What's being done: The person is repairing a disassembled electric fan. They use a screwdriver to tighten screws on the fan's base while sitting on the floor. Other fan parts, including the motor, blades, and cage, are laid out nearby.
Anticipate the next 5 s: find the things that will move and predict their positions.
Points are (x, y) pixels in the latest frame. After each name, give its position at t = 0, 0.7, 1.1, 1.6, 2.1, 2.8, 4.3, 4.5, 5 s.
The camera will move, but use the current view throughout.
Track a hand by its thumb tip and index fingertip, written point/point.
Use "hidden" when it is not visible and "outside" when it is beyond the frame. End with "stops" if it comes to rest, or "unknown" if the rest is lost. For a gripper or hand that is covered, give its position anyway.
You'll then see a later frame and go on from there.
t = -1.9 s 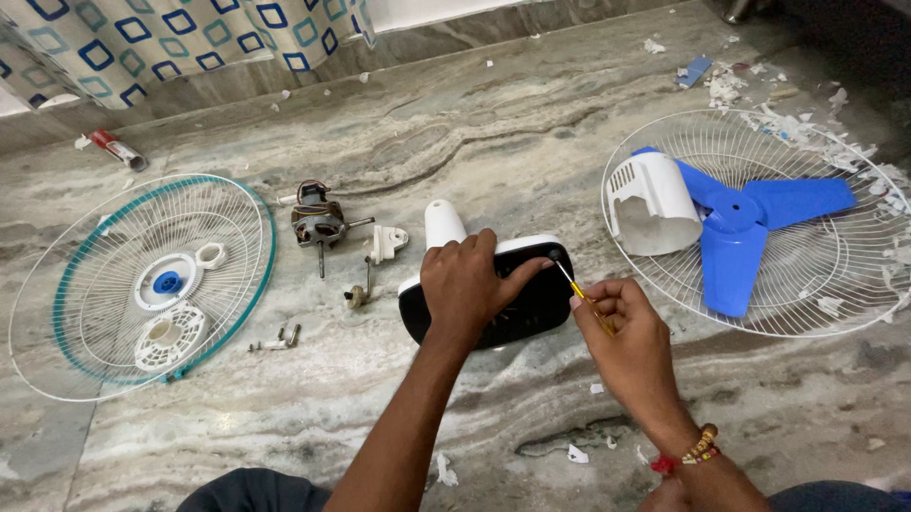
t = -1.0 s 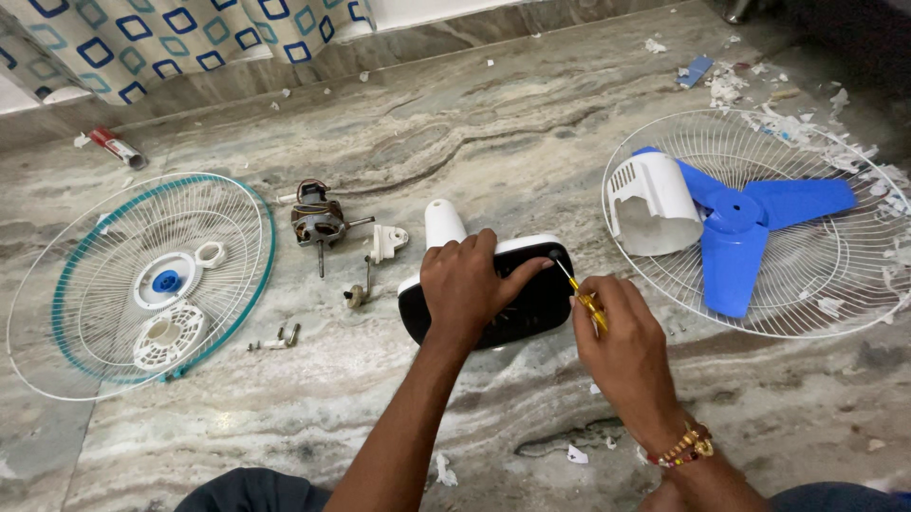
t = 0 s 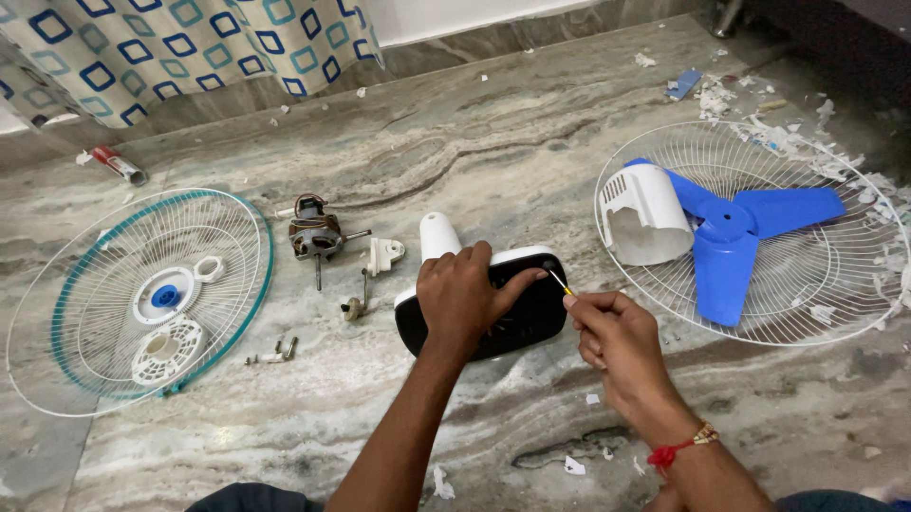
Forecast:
left hand: (542, 275)/(484, 274) (541, 274)/(480, 274) (542, 274)/(480, 274) (537, 273)/(483, 259) (538, 276)/(487, 252) (532, 272)/(483, 260) stops

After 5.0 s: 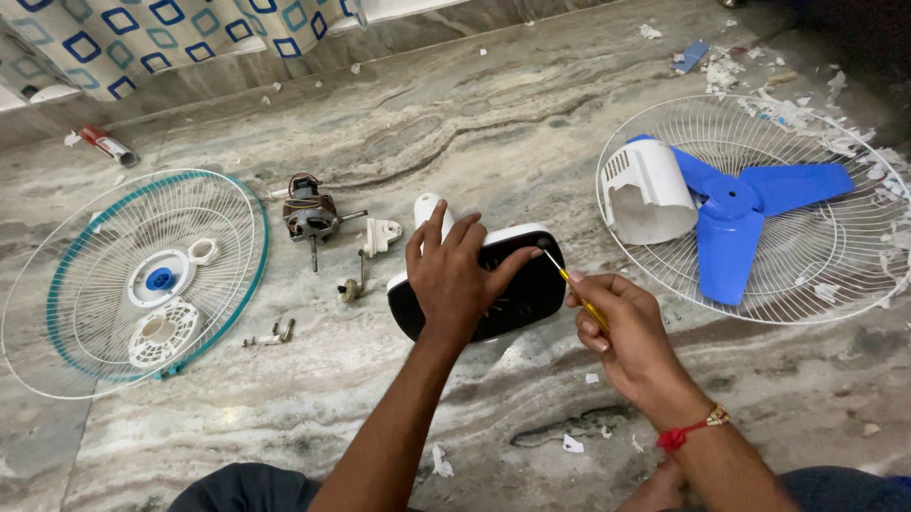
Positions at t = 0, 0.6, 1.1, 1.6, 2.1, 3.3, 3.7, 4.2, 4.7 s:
right hand: (579, 277)/(580, 291) (575, 282)/(578, 283) (560, 288)/(574, 280) (558, 291)/(573, 287) (571, 280)/(578, 289) (568, 288)/(581, 280) (568, 290)/(575, 284) (566, 280)/(583, 278) (581, 283)/(583, 280)

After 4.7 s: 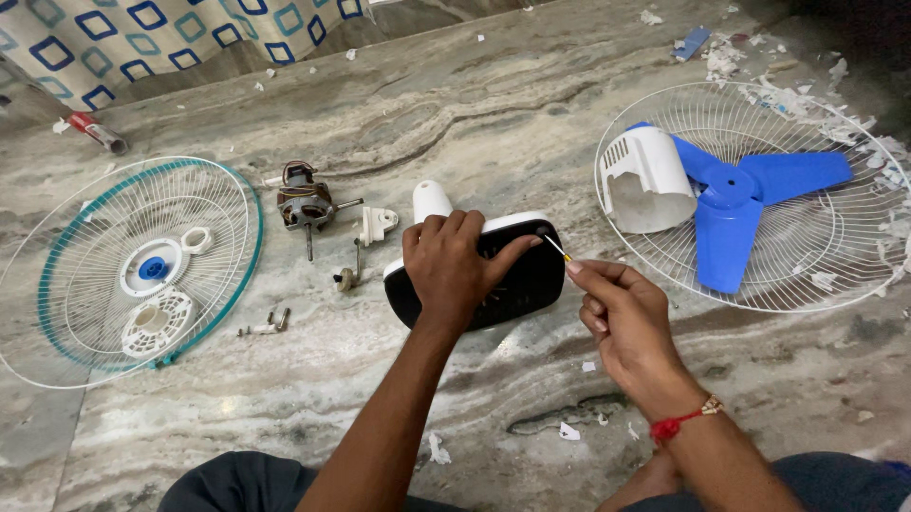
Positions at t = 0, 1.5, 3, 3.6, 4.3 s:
right hand: (578, 272)/(581, 269) (566, 276)/(576, 263) (576, 271)/(582, 265) (573, 284)/(574, 262) (559, 278)/(568, 266)

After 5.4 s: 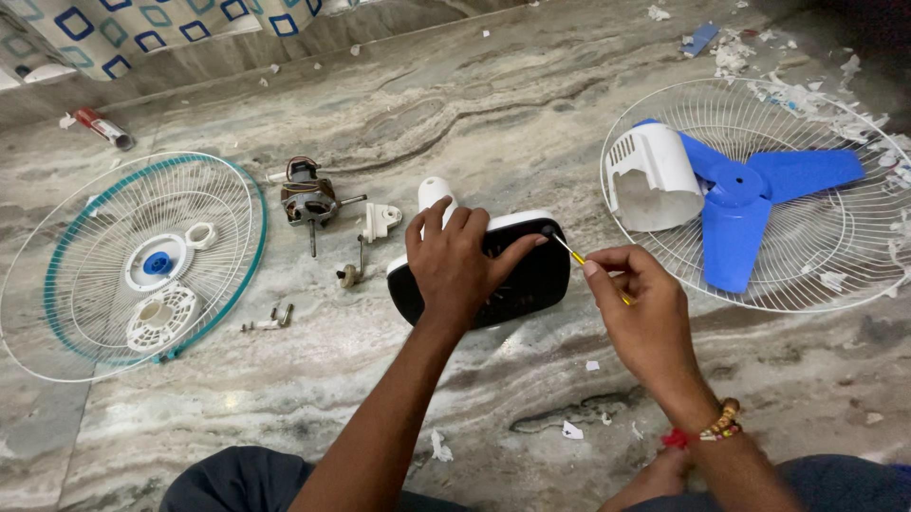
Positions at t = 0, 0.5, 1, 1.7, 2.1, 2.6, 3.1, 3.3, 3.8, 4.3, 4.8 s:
right hand: (587, 271)/(590, 261) (585, 277)/(588, 259) (573, 278)/(575, 258) (569, 272)/(575, 265) (573, 267)/(579, 261) (576, 263)/(580, 259) (587, 260)/(577, 265) (590, 260)/(584, 257) (581, 277)/(584, 260) (570, 273)/(577, 261) (564, 270)/(573, 269)

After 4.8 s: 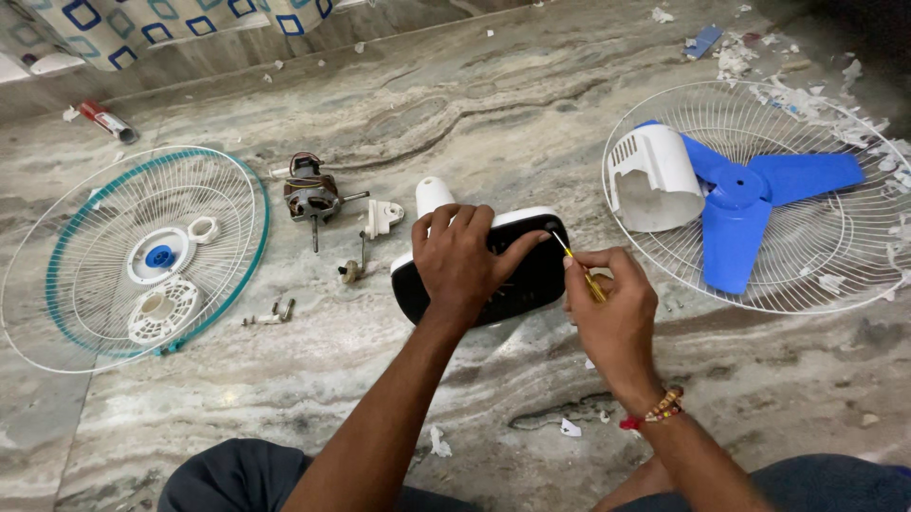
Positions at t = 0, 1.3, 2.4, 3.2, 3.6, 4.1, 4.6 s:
right hand: (569, 270)/(578, 269) (576, 273)/(582, 260) (564, 271)/(569, 261) (595, 266)/(596, 257) (579, 267)/(586, 255) (570, 275)/(574, 261) (583, 261)/(579, 265)

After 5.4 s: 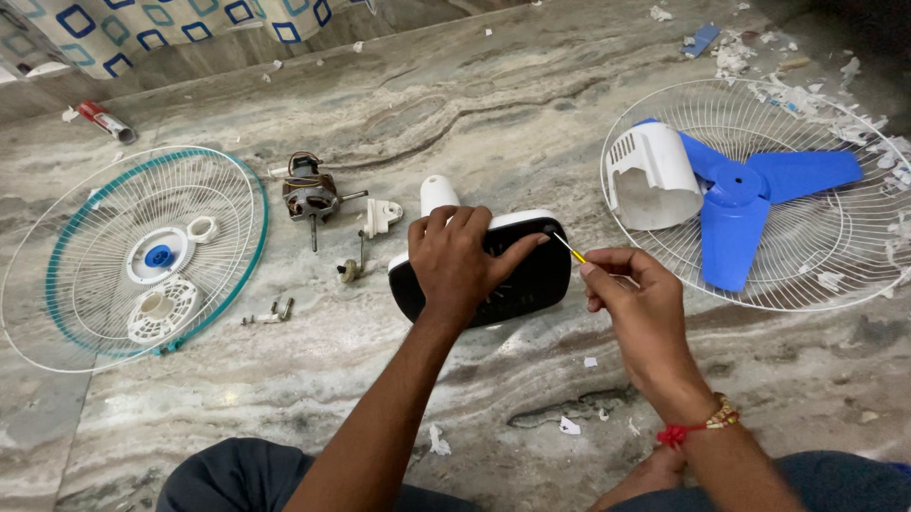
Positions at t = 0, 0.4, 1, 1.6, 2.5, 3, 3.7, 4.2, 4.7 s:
yellow-handled screwdriver: (584, 262) (582, 267) (567, 255) (576, 263) (572, 266) (571, 261) (572, 261) (570, 259) (607, 266)
right hand: (585, 268)/(586, 259) (578, 273)/(582, 260) (564, 277)/(569, 261) (588, 261)/(581, 264) (567, 276)/(571, 262) (571, 279)/(577, 272) (566, 279)/(570, 265) (566, 266)/(573, 261) (614, 253)/(606, 257)

